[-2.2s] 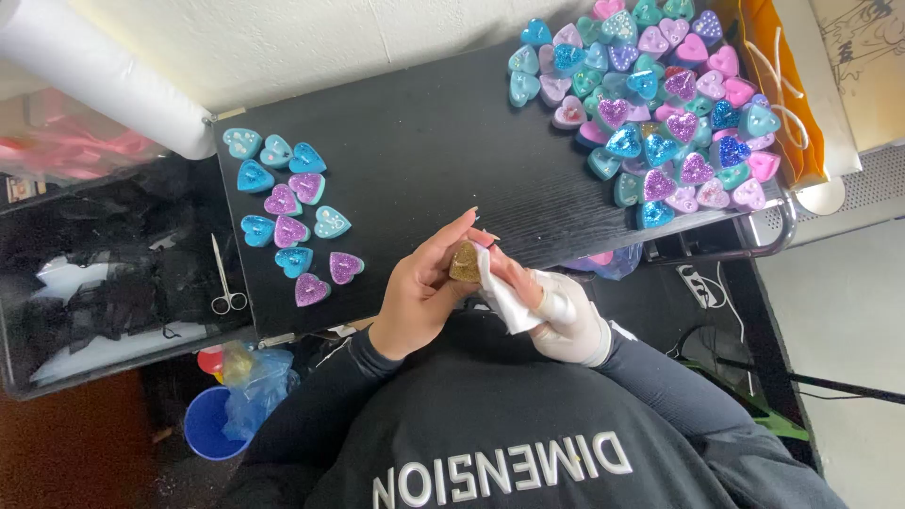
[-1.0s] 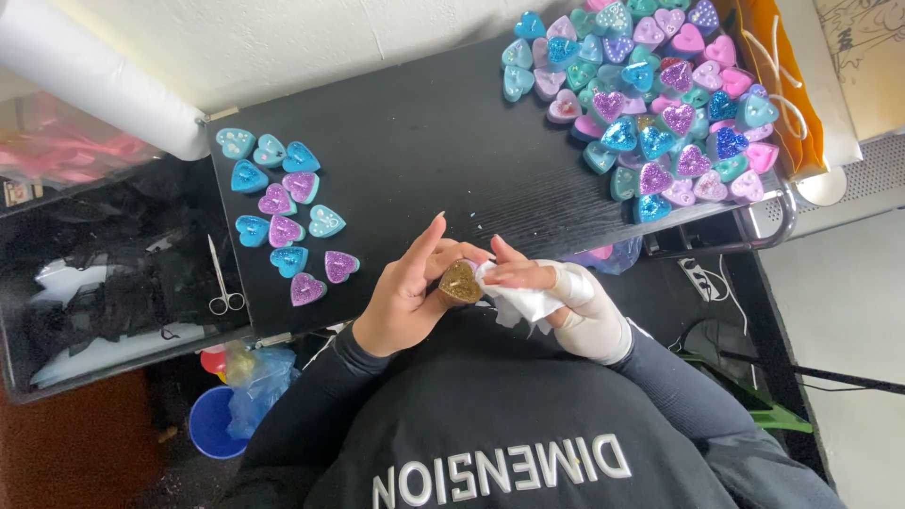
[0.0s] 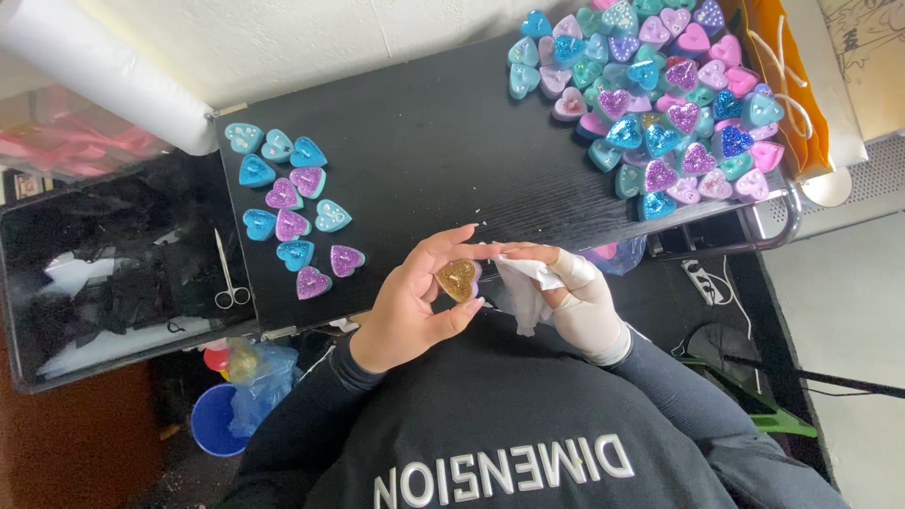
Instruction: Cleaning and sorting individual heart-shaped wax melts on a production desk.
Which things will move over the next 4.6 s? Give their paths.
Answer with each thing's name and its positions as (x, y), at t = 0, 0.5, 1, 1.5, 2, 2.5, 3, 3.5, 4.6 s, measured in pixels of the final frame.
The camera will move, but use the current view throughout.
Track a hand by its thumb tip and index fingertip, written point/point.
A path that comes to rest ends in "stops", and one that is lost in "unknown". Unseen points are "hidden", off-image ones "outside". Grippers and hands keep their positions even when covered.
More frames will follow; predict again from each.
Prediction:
gold glitter lilac wax heart: (457, 279) (448, 267) (453, 249) (428, 281) (458, 241) (448, 253) (450, 260) (451, 252) (255, 288)
white wiping cloth: (523, 287) (513, 275) (482, 287) (527, 278) (495, 276) (546, 239) (523, 169) (487, 270) (523, 246)
left hand: (478, 306)/(471, 231) (464, 290)/(460, 239) (457, 273)/(433, 193) (411, 294)/(441, 211) (456, 263)/(440, 191) (432, 255)/(440, 183) (438, 264)/(455, 198) (459, 272)/(441, 198) (279, 294)/(213, 259)
right hand: (535, 275)/(512, 255) (529, 272)/(510, 242) (486, 300)/(467, 280) (547, 268)/(533, 238) (506, 287)/(487, 251) (560, 246)/(572, 206) (546, 205)/(515, 174) (490, 280)/(467, 233) (531, 240)/(517, 226)

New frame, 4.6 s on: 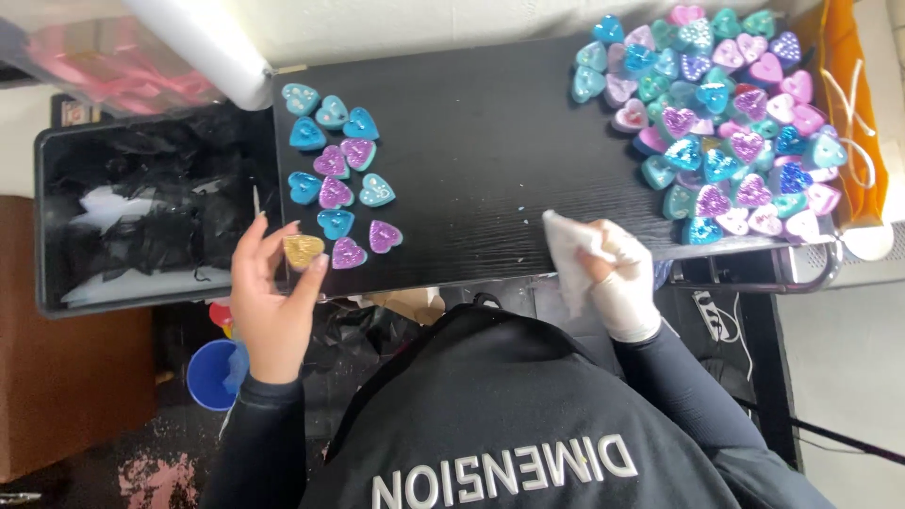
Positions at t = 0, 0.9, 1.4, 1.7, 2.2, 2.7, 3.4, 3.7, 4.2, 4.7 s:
gold glitter lilac wax heart: (303, 252) (327, 246) stops
white wiping cloth: (570, 254) (659, 316) (684, 344) (681, 340) (671, 271) (599, 289) (585, 284) (586, 272) (625, 269) (599, 281)
blue glitter wax heart: (683, 153) (683, 153) (683, 153) (688, 158) (653, 213) (566, 250) (556, 264) (567, 250) (588, 269) (576, 263)
left hand: (323, 262)/(266, 216) (556, 254)/(563, 216) (697, 182)/(722, 138) (683, 183)/(711, 146) (663, 250)/(663, 188) (571, 270)/(587, 224) (557, 287)/(573, 239) (568, 288)/(569, 233) (573, 289)/(580, 246) (568, 308)/(583, 239)
right hand: (579, 250)/(567, 234) (676, 316)/(646, 304) (707, 352)/(680, 331) (700, 339)/(677, 325) (689, 270)/(679, 252) (591, 289)/(583, 257) (569, 301)/(575, 263) (560, 282)/(573, 268) (578, 306)/(615, 254) (572, 279)/(594, 262)

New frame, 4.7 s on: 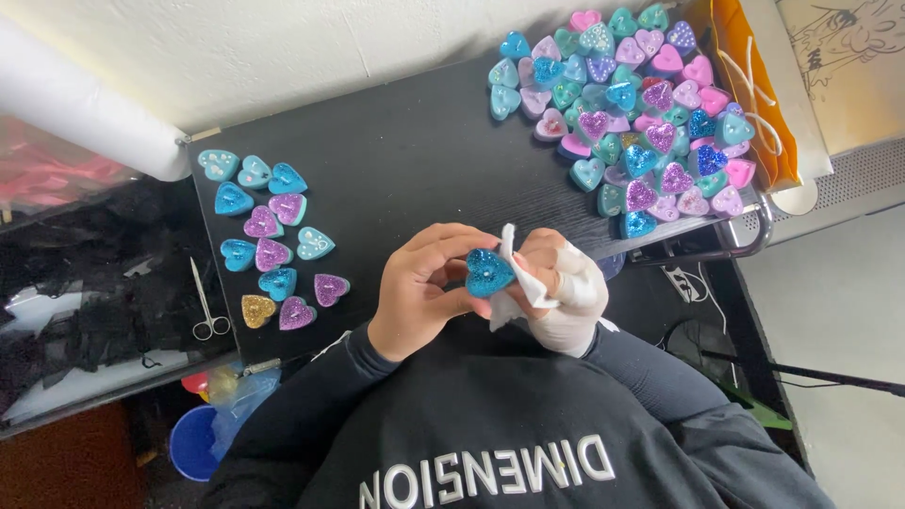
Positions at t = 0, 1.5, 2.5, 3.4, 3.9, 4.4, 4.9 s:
white wiping cloth: (518, 283) (487, 285) (496, 294) (514, 248) (569, 285) (646, 302) (649, 297)
blue glitter wax heart: (488, 271) (468, 257) (461, 285) (224, 212) (239, 204) stops
purple glitter teal wax heart: (639, 195) (639, 195) (639, 195) (639, 195) (639, 195) (639, 195) (640, 173)
left hand: (492, 315)/(494, 245) (454, 280)/(488, 237) (472, 321)/(455, 259) (209, 218)/(191, 200) (522, 247)/(516, 208) (652, 199)/(625, 159) (643, 190)/(627, 156)
right hand: (495, 285)/(506, 266) (483, 286)/(472, 270) (490, 314)/(477, 291) (513, 246)/(499, 231) (568, 292)/(559, 286) (657, 304)/(630, 292) (655, 294)/(635, 289)

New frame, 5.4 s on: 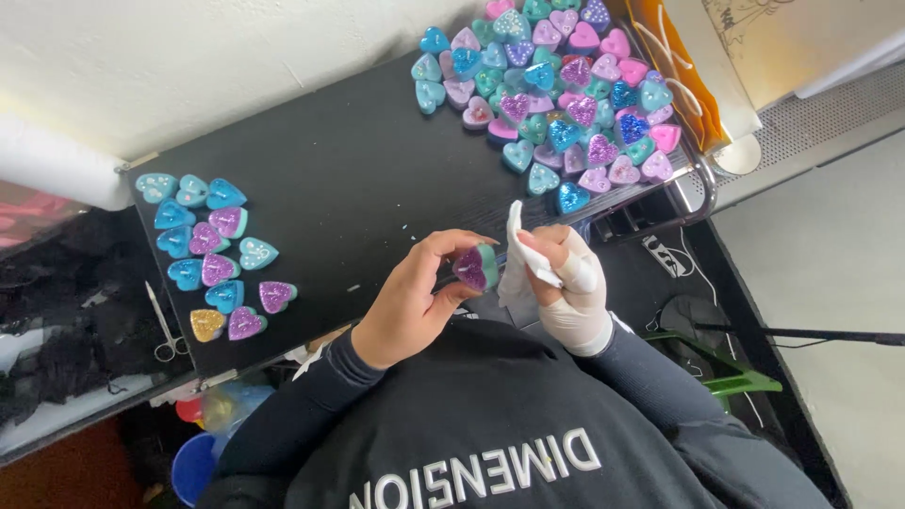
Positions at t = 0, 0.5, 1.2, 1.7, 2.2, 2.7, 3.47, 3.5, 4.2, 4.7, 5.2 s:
white wiping cloth: (523, 262) (445, 327) (451, 267) (475, 272) (449, 319) (471, 326) (470, 264) (473, 247) (428, 289) (465, 272) (476, 299)
purple glitter teal wax heart: (475, 267) (418, 269) (421, 281) (420, 270) (447, 279) (456, 286) (396, 252) (395, 252) (407, 241) (422, 268) (350, 284)
left hand: (482, 287)/(474, 241) (424, 285)/(409, 249) (429, 298)/(424, 260) (434, 289)/(409, 249) (456, 297)/(427, 258) (443, 325)/(455, 254) (378, 268)/(406, 220) (371, 263)/(404, 218) (392, 253)/(412, 215) (420, 296)/(424, 236) (372, 298)/(339, 260)
right hand: (523, 264)/(518, 238) (474, 340)/(429, 331) (456, 290)/(427, 263) (477, 259)/(459, 233) (478, 291)/(422, 265) (476, 272)/(423, 279) (476, 241)/(469, 245) (476, 231)/(464, 220) (433, 298)/(403, 277) (467, 256)/(448, 217) (478, 286)/(447, 269)

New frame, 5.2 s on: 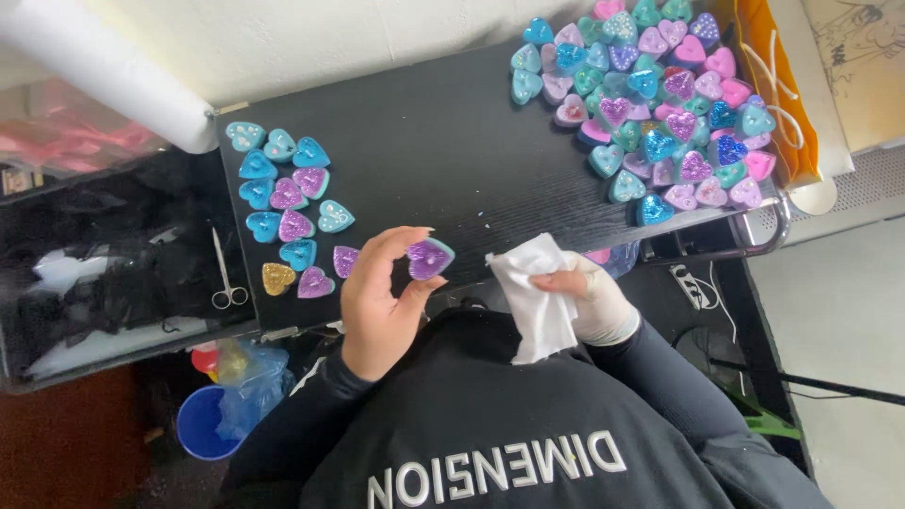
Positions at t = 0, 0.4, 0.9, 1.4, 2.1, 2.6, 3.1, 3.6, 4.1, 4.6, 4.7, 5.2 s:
white wiping cloth: (536, 294) (550, 238) (556, 239) (601, 306) (639, 318) (629, 303) (606, 238) (516, 275) (535, 267) (525, 282) (525, 281) (546, 273)
purple glitter teal wax heart: (428, 257) (213, 266) (251, 247) stops
teal wax heart with white pearls: (626, 187) (626, 187) (626, 187) (626, 187) (636, 187) (596, 213) (556, 235) (504, 240) (496, 258) (520, 256) (526, 249) (512, 263)
left hand: (443, 275)/(421, 232) (227, 272)/(199, 246) (239, 263)/(206, 229) (514, 248)/(517, 222) (633, 209)/(626, 168) (587, 231)/(594, 191) (560, 256)/(558, 216) (504, 256)/(505, 213) (491, 273)/(495, 224) (515, 274)/(498, 228) (522, 280)/(496, 223) (523, 290)/(514, 230)
right hand: (542, 281)/(508, 260) (559, 223)/(534, 207) (565, 225)/(541, 206) (634, 291)/(598, 294) (662, 305)/(648, 298) (650, 290)/(636, 271) (623, 237)/(613, 218) (521, 283)/(511, 263) (551, 256)/(529, 217) (542, 280)/(508, 239) (541, 268)/(524, 223) (531, 274)/(533, 266)

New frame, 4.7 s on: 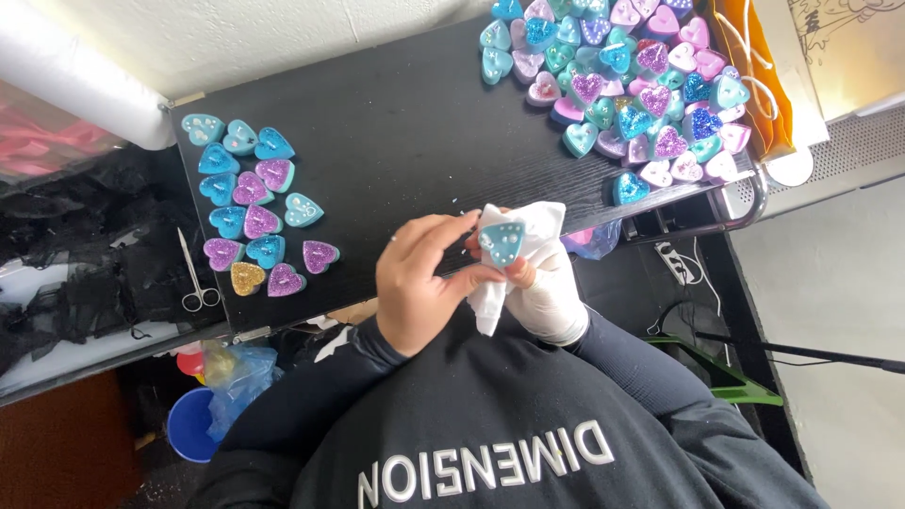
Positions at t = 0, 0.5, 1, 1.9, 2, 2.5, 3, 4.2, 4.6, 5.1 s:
white wiping cloth: (503, 274) (525, 265) (538, 323) (496, 292) (490, 299) (479, 316) (495, 277) (499, 262) (476, 288) (522, 255)
teal wax heart with white pearls: (502, 242) (489, 257) (478, 285) (478, 250) (481, 252) (463, 256) (460, 249) (464, 229) (470, 226) (450, 235)
left hand: (500, 273)/(470, 217) (501, 283)/(489, 224) (477, 303)/(481, 259) (479, 272)/(480, 222) (478, 274)/(482, 229) (454, 272)/(465, 213) (451, 266)/(454, 192) (445, 247)/(465, 187) (471, 246)/(471, 190) (449, 266)/(448, 189)
right hand: (518, 261)/(499, 215) (509, 266)/(511, 258) (511, 311)/(517, 300) (499, 289)/(495, 262) (484, 297)/(484, 281) (486, 311)/(458, 313) (498, 280)/(493, 250) (498, 271)/(501, 224) (472, 284)/(474, 264) (544, 240)/(526, 207)

